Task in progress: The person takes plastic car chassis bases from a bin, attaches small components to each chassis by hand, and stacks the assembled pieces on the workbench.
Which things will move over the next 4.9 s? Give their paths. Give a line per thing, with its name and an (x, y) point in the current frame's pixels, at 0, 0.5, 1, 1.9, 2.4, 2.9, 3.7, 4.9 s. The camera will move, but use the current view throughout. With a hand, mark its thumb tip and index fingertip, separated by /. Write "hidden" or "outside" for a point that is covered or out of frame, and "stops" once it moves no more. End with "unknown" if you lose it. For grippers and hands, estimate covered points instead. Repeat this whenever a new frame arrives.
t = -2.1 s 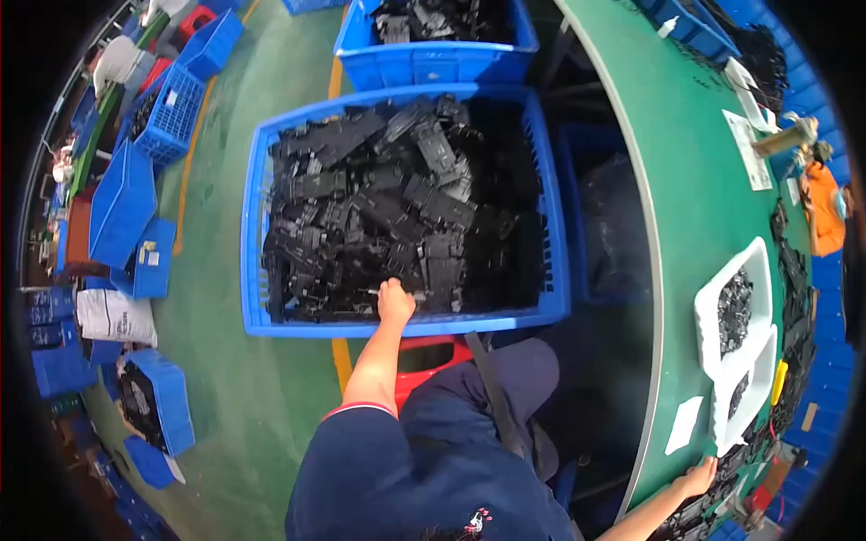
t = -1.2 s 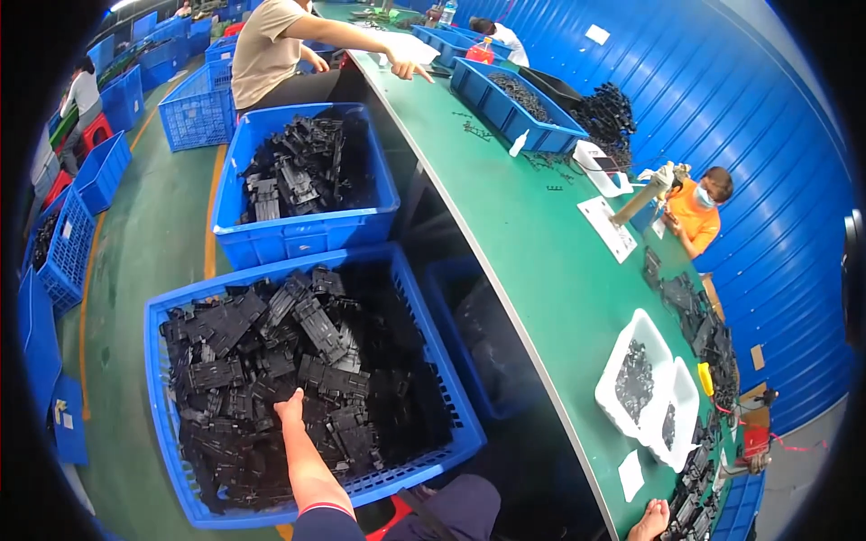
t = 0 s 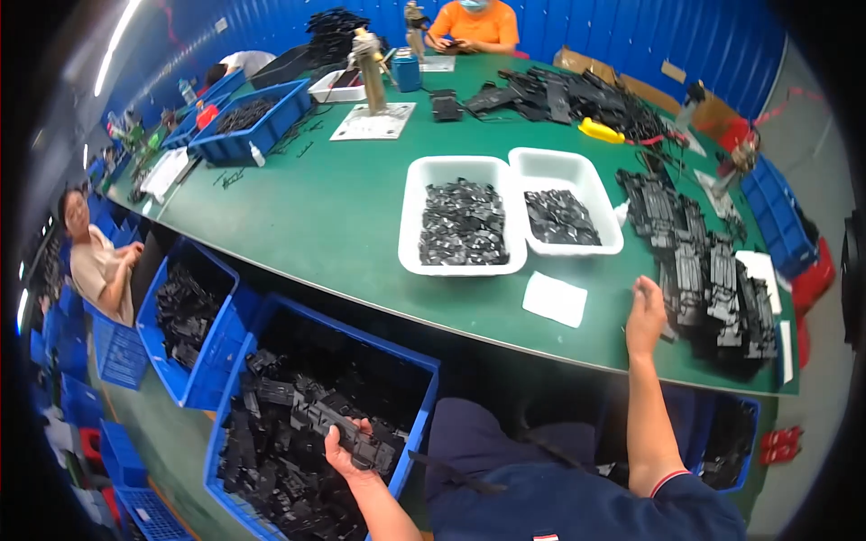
black plastic car chassis: (349, 433) (388, 411) (410, 410) (452, 407) (456, 382) (465, 397) (492, 371) (534, 346)
small black plastic tab: hidden hidden (594, 310) (608, 318) (608, 303) (597, 321) (580, 292) (570, 289)
left hand: (328, 426)/(343, 424) (369, 410)/(363, 365) (361, 406)/(412, 358) (438, 393)/(435, 377) (463, 379)/(457, 368) (475, 398)/(470, 382) (499, 372)/(492, 356) (540, 340)/(536, 326)
right hand: (640, 292)/(642, 277) (642, 303)/(643, 294) (597, 318)/(593, 305) (610, 321)/(610, 314) (612, 305)/(614, 295) (602, 321)/(602, 311) (585, 293)/(584, 283) (577, 289)/(576, 281)

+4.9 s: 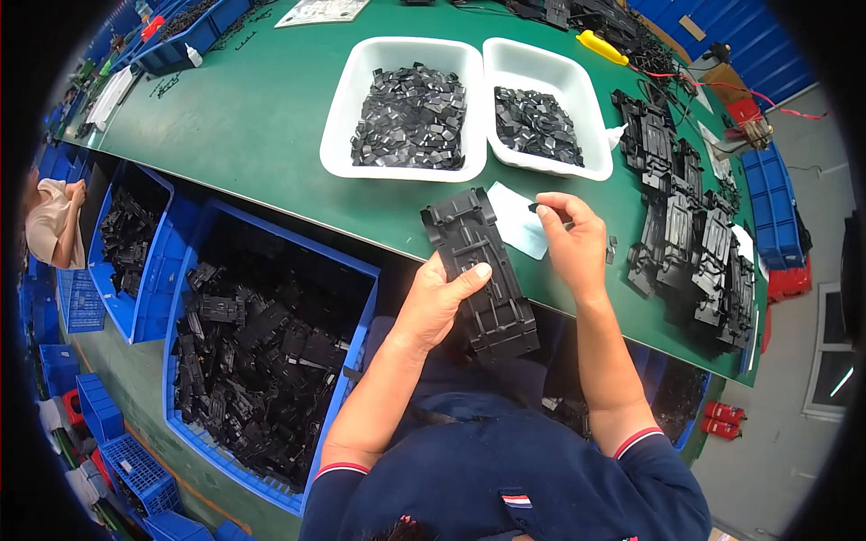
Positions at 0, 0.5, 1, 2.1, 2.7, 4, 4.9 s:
black plastic car chassis: (479, 273) (431, 268) (440, 283) (438, 284) (431, 283) (466, 260) (472, 262)
small black plastic tab: (533, 207) (553, 284) (531, 309) (522, 305) hidden hidden hidden
small black plastic tab: hidden (599, 274) (599, 274) (599, 274) hidden (545, 209) (520, 206)
left hand: (487, 267)/(485, 246) (438, 263)/(436, 236) (452, 286)/(447, 251) (460, 296)/(457, 261) (432, 285)/(428, 254) (475, 256)/(475, 240) (481, 260)/(479, 243)
right hand: (543, 208)/(542, 199) (552, 292)/(564, 291) (534, 318)/(539, 317) (534, 321)/(529, 314) (572, 283)/(576, 276) (551, 214)/(549, 208) (529, 210)/(528, 206)

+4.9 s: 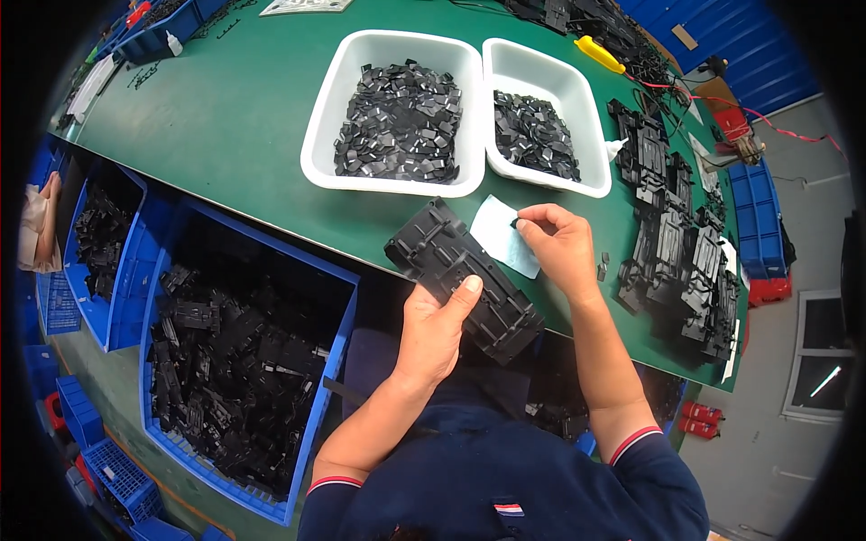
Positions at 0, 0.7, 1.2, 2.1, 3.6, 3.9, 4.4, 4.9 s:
black plastic car chassis: (464, 281) (451, 291) (454, 301) (454, 297) (388, 327) (384, 332) (455, 328) (488, 307)
small black plastic tab: (516, 222) (550, 322) (516, 376) (499, 374) hidden hidden hidden hidden
small black plastic tab: hidden hidden hidden hidden hidden hidden (498, 133) (527, 224)
left hand: (475, 280)/(472, 261) (454, 287)/(455, 256) (463, 296)/(465, 263) (470, 297)/(475, 270) (395, 325)/(393, 301) (391, 332)/(389, 307) (467, 322)/(465, 304) (496, 288)/(493, 267)
right hand: (523, 224)/(522, 219) (552, 318)/(557, 319) (522, 372)/(520, 377) (510, 372)/(507, 371) (446, 130)/(442, 126) (440, 131)/(439, 131) (505, 140)/(499, 126) (536, 226)/(529, 216)

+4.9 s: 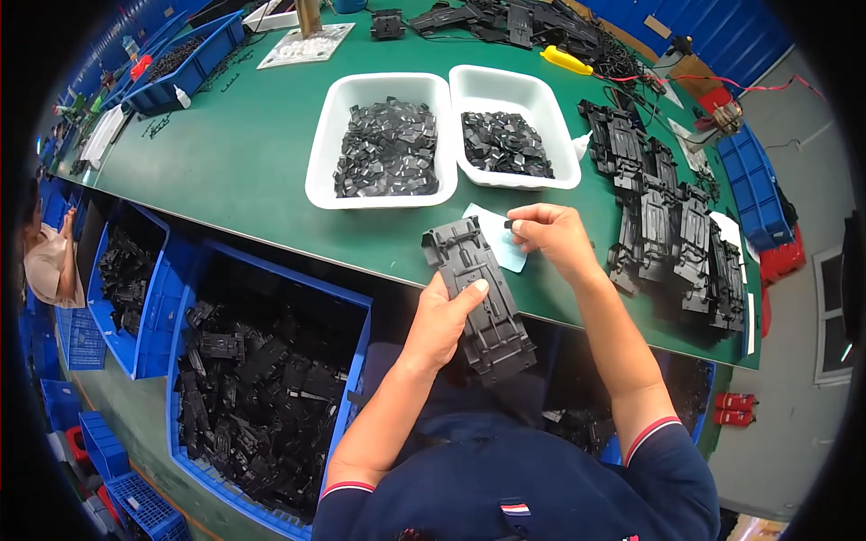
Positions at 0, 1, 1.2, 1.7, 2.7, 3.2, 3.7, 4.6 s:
black plastic car chassis: (479, 300) (480, 300) (481, 300) (493, 308) (495, 305) (485, 304) (478, 303) (441, 310)
small black plastic tab: (509, 225) (502, 224) (510, 223) (530, 289) (530, 292) (520, 293) (512, 292) hidden
right hand: (517, 225)/(510, 218) (508, 224)/(505, 215) (522, 228)/(517, 220) (536, 300)/(537, 295) (539, 303)/(539, 300) (526, 302)/(528, 299) (525, 303)/(523, 296) (478, 288)/(470, 277)

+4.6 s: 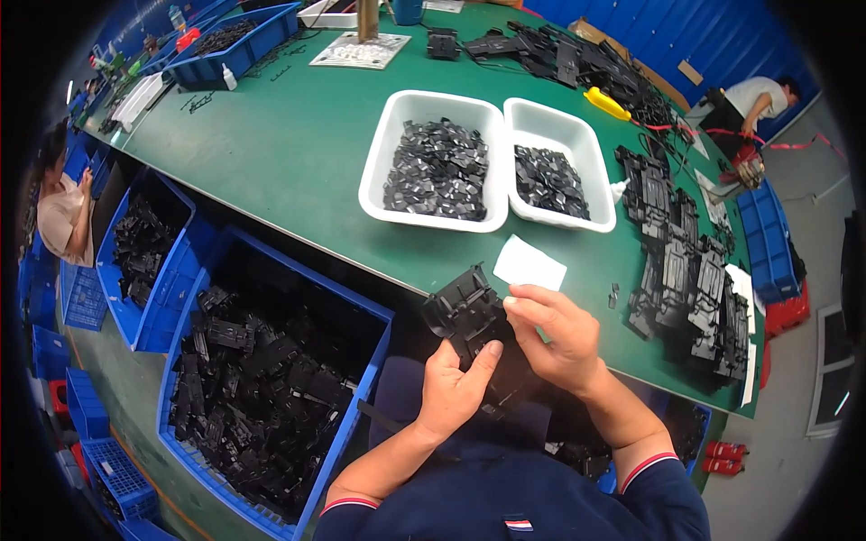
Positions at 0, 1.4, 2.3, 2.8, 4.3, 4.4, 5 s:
black plastic car chassis: (478, 331) (478, 341) (509, 319) (507, 318) (526, 323) stops
small black plastic tab: hidden (483, 168) (538, 262) (535, 259) (526, 356) stops
left hand: (497, 344)/(492, 329) (492, 340)/(487, 330) (519, 309)/(515, 295) (520, 309)/(515, 292) (529, 364)/(532, 350) stops
right hand: (518, 314)/(515, 304) (494, 173)/(488, 159) (541, 263)/(539, 258) (539, 259)/(537, 253) (528, 367)/(536, 365) (529, 366)/(536, 364) (537, 366)/(537, 361)

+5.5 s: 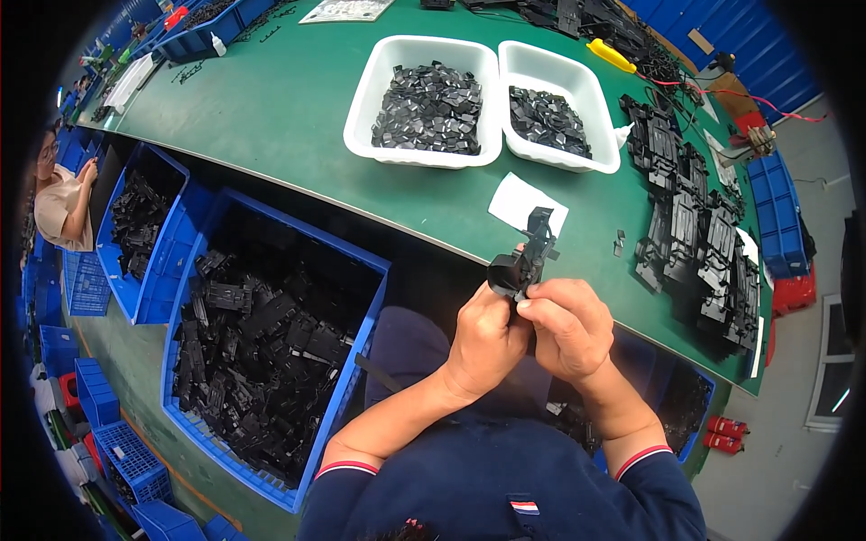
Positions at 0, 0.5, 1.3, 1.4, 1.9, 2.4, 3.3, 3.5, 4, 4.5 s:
black plastic car chassis: (522, 262) (519, 262) (520, 266) (518, 266) (525, 251) (504, 240) (491, 254) (494, 254) (488, 277) (486, 291)
left hand: (523, 303)/(527, 289) (515, 306)/(520, 269) (512, 314)/(520, 271) (513, 314)/(520, 271) (513, 306)/(509, 276) (510, 288)/(506, 279) (486, 304)/(482, 273) (488, 306)/(483, 279) (490, 314)/(493, 284) (502, 321)/(499, 308)
right hand: (530, 303)/(531, 302) (532, 300)/(527, 301) (524, 304)/(526, 299) (523, 303)/(529, 295) (523, 294)/(520, 285) (515, 267)/(510, 266) (499, 283)/(497, 273) (499, 286)/(497, 274) (495, 314)/(512, 293) (513, 325)/(531, 311)

